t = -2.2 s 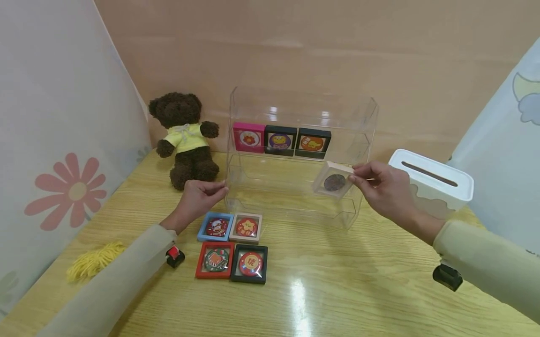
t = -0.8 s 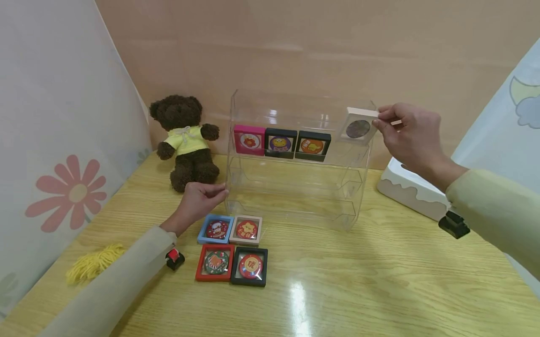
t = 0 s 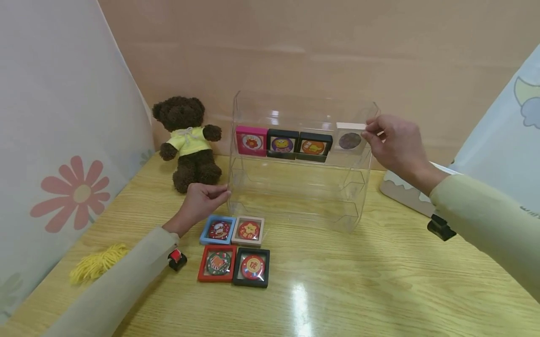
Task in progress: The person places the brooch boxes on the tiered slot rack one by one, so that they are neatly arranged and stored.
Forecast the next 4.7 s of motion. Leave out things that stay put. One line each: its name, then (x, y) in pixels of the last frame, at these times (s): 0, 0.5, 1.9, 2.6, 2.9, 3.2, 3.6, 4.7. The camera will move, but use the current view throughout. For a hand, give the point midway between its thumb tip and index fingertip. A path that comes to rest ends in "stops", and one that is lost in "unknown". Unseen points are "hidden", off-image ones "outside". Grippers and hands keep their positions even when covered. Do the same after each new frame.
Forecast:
cream box with gray brooch: (349, 139) (347, 147) (345, 152) stops
black box with red brooch: (251, 267) (251, 267) (251, 267) (251, 267) (251, 267) (251, 267) (252, 266) (261, 272)
right hand: (373, 132) (368, 141) (366, 147) (315, 209) (289, 239) (272, 257) (267, 263) (273, 268)

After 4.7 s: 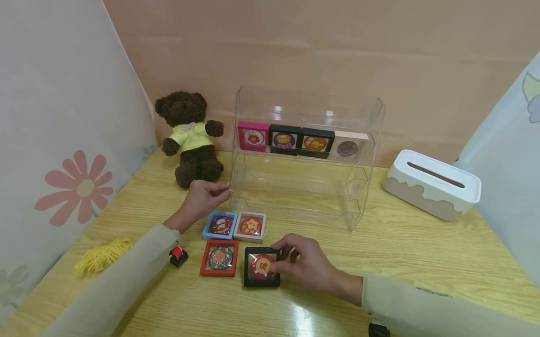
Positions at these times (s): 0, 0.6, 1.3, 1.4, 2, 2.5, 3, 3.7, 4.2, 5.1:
black box with red brooch: (262, 267) (274, 270) (289, 248) (290, 240) (295, 201) (287, 180) (273, 166) (264, 164) (257, 168) (253, 169)
right hand: (274, 264) (288, 263) (307, 245) (310, 239) (317, 202) (309, 182) (292, 165) (280, 163) (270, 166) (265, 165)

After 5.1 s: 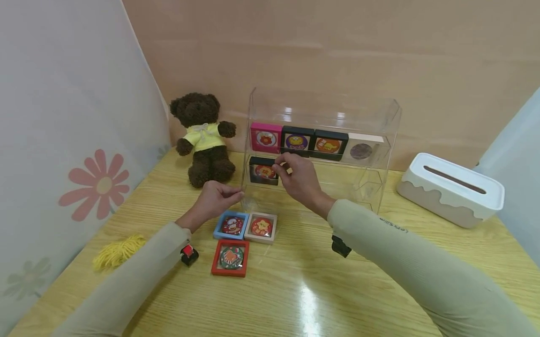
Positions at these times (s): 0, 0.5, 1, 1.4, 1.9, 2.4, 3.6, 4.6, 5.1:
right hand: (277, 167) (290, 170) (293, 217) (288, 243) (281, 243) (276, 230) (278, 233) (281, 233) (286, 228)

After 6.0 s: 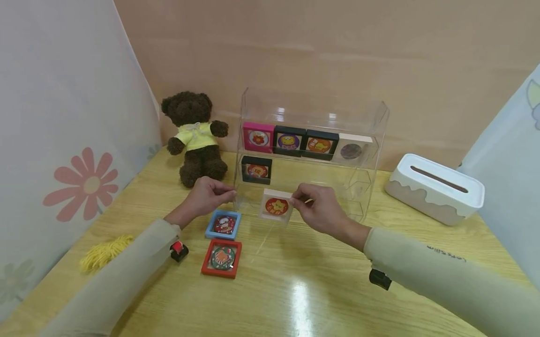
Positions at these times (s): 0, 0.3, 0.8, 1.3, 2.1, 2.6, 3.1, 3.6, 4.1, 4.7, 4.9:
cream box with yellow star brooch: (277, 207) (281, 196) (291, 177) (291, 168) (287, 173) stops
right hand: (295, 204) (301, 192) (311, 173) (311, 164) (304, 168) (303, 170) (308, 169) (272, 222) (255, 258) (238, 253) (235, 257)

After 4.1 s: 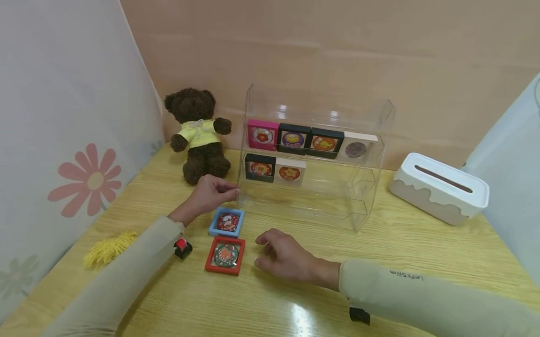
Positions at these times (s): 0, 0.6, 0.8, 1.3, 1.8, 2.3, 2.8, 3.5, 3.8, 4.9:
red box with green brooch: (225, 255) (225, 255) (225, 255) (228, 258) (235, 263) (245, 270) (256, 271) (285, 257) (298, 243) (329, 186)
right hand: (259, 256) (242, 251) (239, 254) (241, 260) (247, 267) (259, 269) (273, 266) (302, 255) (315, 242) (352, 185)

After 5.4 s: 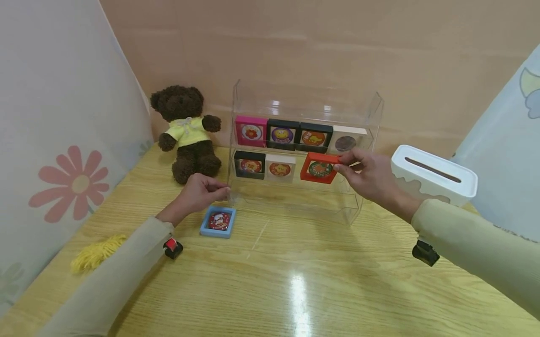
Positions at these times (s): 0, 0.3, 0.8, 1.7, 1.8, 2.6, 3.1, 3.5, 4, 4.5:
right hand: (344, 167) (342, 163) (334, 165) (331, 170) (331, 169) (329, 169) (332, 169) (308, 194) (271, 227) (245, 231)

